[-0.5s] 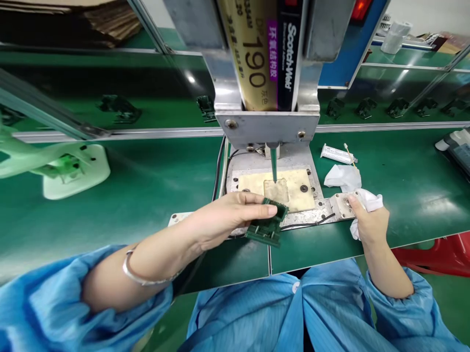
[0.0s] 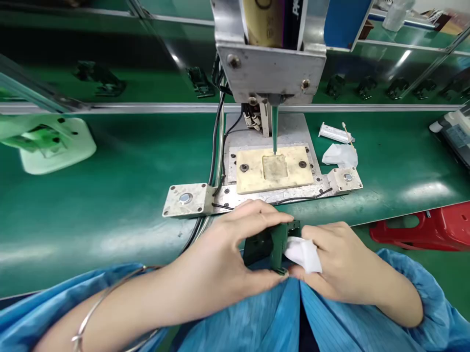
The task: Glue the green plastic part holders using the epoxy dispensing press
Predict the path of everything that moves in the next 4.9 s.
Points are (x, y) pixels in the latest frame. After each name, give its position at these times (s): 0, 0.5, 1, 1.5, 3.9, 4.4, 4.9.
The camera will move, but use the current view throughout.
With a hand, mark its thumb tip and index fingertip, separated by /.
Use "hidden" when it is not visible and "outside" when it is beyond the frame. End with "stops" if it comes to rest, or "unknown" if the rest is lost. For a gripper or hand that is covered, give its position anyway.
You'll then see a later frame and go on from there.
green plastic part holder: (270, 244) (278, 307) (263, 344) (256, 272) (171, 79) (179, 80) (179, 80)
green plastic part holder: (99, 78) (99, 78) (99, 78) (99, 78) (99, 78) (108, 75) (135, 139)
white wiping cloth: (303, 254) (385, 295) (298, 293) hidden hidden hidden (370, 199)
left hand: (290, 270)/(299, 223) (263, 325)/(298, 251) (272, 276)/(267, 305) (259, 328)/(244, 228) (177, 73)/(157, 61) (122, 76)/(114, 80) (150, 144)/(149, 144)
right hand: (290, 273)/(305, 270) (371, 327)/(349, 290) unknown

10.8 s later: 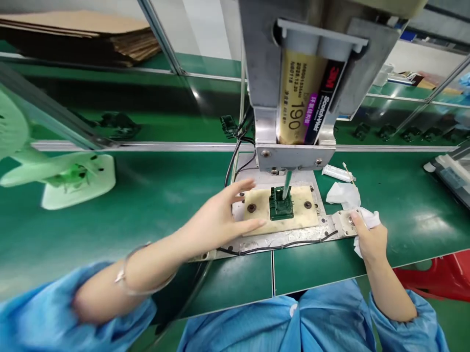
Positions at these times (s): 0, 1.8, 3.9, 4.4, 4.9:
green plastic part holder: (281, 203) outside (193, 124) stops
green plastic part holder: (117, 124) (117, 124) (147, 135) (166, 188) (200, 206)
white wiping cloth: (366, 225) outside hidden (372, 237) (372, 237)
left hand: (262, 220)/(252, 183) outside/(277, 323) (161, 133)/(156, 137) (172, 196)/(173, 192) (195, 202)/(190, 188)
right hand: (351, 212)/(352, 212) outside unknown

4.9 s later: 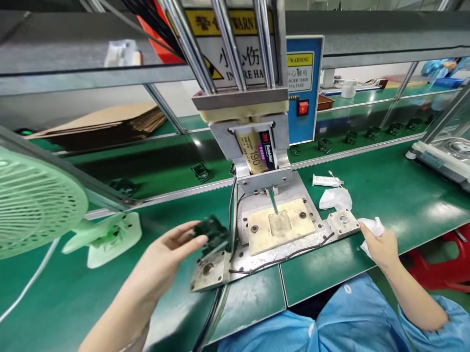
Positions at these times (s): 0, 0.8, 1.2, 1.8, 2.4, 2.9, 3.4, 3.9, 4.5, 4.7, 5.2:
green plastic part holder: (211, 235) (278, 218) stops
white wiping cloth: (372, 232) (373, 233) (372, 226) (363, 220) stops
left hand: (208, 233)/(203, 223) (281, 230)/(274, 205) (223, 243)/(220, 230) (214, 253)/(220, 252) (215, 253)/(219, 253) (214, 253)/(220, 253) (215, 253)/(219, 253) stops
right hand: (361, 224)/(358, 223) (361, 223)/(361, 224) (356, 216)/(359, 216) (346, 211)/(349, 210) stops

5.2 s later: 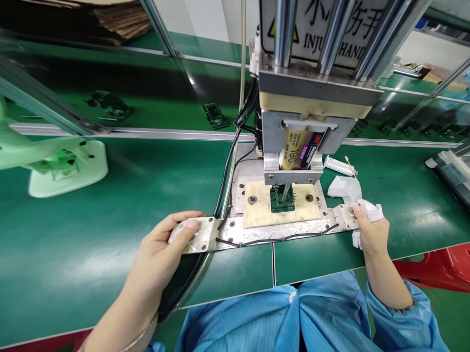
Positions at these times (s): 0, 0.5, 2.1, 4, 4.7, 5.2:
green plastic part holder: (282, 198) (282, 198) outside hidden (188, 116) (188, 116)
green plastic part holder: (110, 106) (110, 106) (110, 106) (110, 106) (119, 101) (160, 166)
white wiping cloth: (368, 216) (367, 217) outside hidden hidden hidden
left hand: (202, 218)/(201, 217) (240, 212)/(227, 185) (307, 343)/outside unknown

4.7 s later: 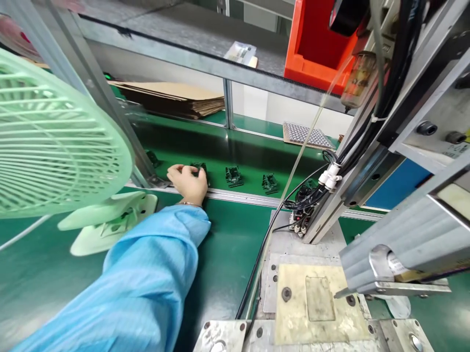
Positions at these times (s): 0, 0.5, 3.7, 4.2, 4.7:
green plastic part holder: (199, 173) (212, 236) (327, 294) stops
white wiping cloth: hidden hidden (421, 321) (425, 328) (429, 336)
left hand: (204, 170)/(199, 173) (216, 242)/(210, 243) unknown

